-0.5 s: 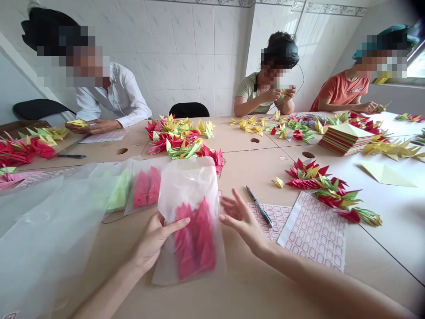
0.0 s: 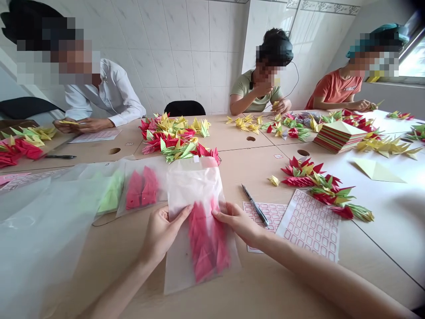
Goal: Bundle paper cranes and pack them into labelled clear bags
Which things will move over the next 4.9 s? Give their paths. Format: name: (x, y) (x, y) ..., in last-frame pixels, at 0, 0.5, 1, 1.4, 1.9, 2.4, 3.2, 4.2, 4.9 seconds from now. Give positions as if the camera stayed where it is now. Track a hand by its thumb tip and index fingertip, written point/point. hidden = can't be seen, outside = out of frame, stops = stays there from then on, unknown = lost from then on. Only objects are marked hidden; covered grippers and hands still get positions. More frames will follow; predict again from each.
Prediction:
bundle of red paper cranes: (208, 241) (216, 252) (225, 265) (224, 264) (224, 265) (226, 270) stops
labelled clear plastic bag: (201, 226) (208, 236) (215, 245) (215, 249) (217, 253) (220, 255) stops
left hand: (194, 210)/(193, 205) (201, 222)/(198, 214) (194, 189)/(196, 184) (182, 190)/(187, 186) (189, 197)/(181, 196) (188, 200)/(181, 193) (209, 242)/(205, 211) (203, 227)/(204, 205) (211, 240)/(207, 211)
right hand: (215, 209)/(207, 208) (220, 216)/(215, 209) (221, 186)/(214, 182) (225, 183)/(219, 182) (229, 190)/(223, 195) (209, 227)/(198, 207) (210, 230)/(209, 203) (215, 218)/(216, 195) (216, 220)/(215, 197)

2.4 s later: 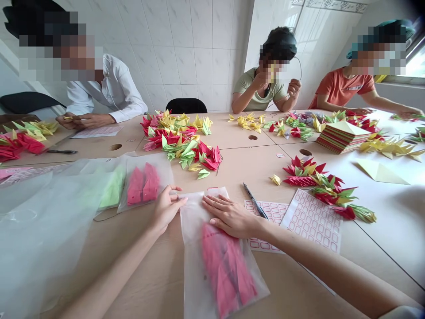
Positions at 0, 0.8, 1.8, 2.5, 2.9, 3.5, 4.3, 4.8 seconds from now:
bundle of red paper cranes: (226, 268) (225, 268) (225, 268) (225, 268) (225, 268) (219, 254) (134, 174) (147, 178)
labelled clear plastic bag: (220, 253) (219, 254) (219, 254) (219, 254) (219, 254) (215, 242) (127, 163) (142, 172)
left hand: (189, 197)/(182, 190) (210, 239)/(206, 209) (204, 225)/(205, 202) (212, 238)/(208, 208) (213, 247)/(207, 209) (194, 250)/(183, 234) (123, 169)/(121, 168) (163, 180)/(161, 168)
right hand: (211, 224)/(199, 204) (211, 228)/(211, 201) (216, 216)/(217, 193) (217, 218)/(216, 195) (217, 218)/(216, 195) (225, 211)/(223, 189) (229, 205)/(226, 185) (226, 208)/(221, 191)

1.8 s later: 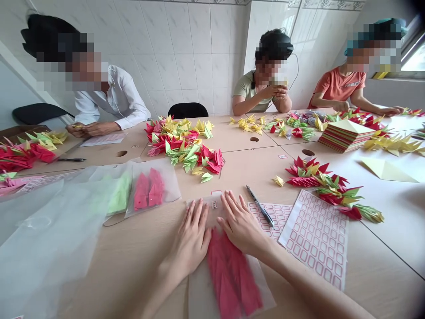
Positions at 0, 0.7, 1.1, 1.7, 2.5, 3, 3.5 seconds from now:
bundle of red paper cranes: (232, 273) (232, 273) (232, 273) (224, 257) (139, 180) (152, 183) (155, 188)
labelled clear plastic bag: (226, 260) (226, 260) (226, 260) (220, 245) (133, 169) (147, 178) (150, 180)
left hand: (208, 228)/(209, 206) (216, 241)/(212, 211) (218, 250)/(211, 212) (199, 253)/(188, 238) (130, 175)/(128, 173) (167, 184)/(165, 172) (171, 198)/(174, 184)
right hand: (220, 219)/(221, 196) (221, 221)/(220, 198) (221, 221)/(219, 198) (229, 214)/(226, 192) (233, 208)/(229, 188) (229, 211)/(224, 194) (231, 212)/(224, 198)

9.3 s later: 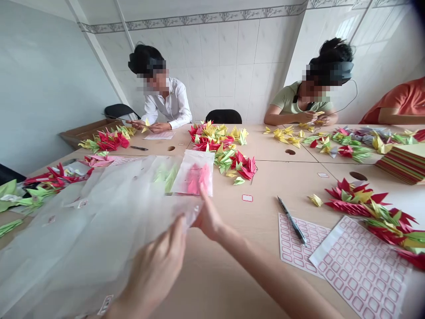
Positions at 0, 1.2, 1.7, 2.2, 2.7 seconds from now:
labelled clear plastic bag: (143, 235) (222, 234) (203, 252) (201, 252) (206, 253)
left hand: (180, 238)/(181, 217) (209, 221)/(212, 199) (211, 219)/(219, 209) (213, 218)/(216, 211) (211, 217)/(214, 209)
right hand: (195, 190)/(178, 201) (230, 317)/(212, 279) (238, 237)/(231, 228) (240, 246)/(231, 232) (241, 246)/(232, 233)

